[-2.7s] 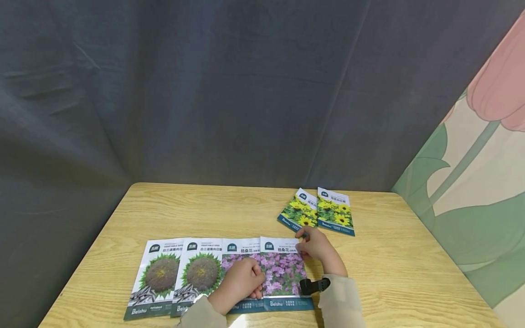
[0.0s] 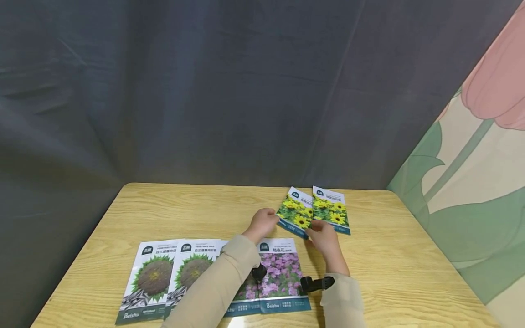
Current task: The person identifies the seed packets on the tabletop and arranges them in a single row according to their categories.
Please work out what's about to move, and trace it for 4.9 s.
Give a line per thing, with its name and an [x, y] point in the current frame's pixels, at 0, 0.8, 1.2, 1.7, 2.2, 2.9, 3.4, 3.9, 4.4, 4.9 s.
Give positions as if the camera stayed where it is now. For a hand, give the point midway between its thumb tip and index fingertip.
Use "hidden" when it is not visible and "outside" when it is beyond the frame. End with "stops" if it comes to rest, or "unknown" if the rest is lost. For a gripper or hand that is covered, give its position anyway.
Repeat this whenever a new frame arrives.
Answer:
yellow flower seed packet: [296, 212] [290, 210] [286, 213] [292, 223] [299, 234] [315, 256] [317, 266] stops
left hand: [282, 213] [287, 217] [285, 222] [285, 237] [290, 249] [307, 276] [314, 291] stops
right hand: [315, 226] [316, 226] [315, 226] [315, 224] [321, 222] [333, 223] [333, 231] [331, 236] stops

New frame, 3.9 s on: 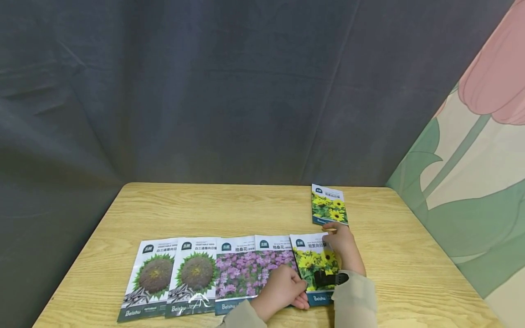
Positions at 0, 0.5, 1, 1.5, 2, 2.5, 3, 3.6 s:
left hand: [315, 290] [315, 288] [317, 288] [317, 296] [316, 281] [317, 239] [311, 216] [314, 211]
right hand: [330, 233] [331, 233] [330, 233] [331, 233] [332, 229] [343, 228] [355, 222] [349, 214]

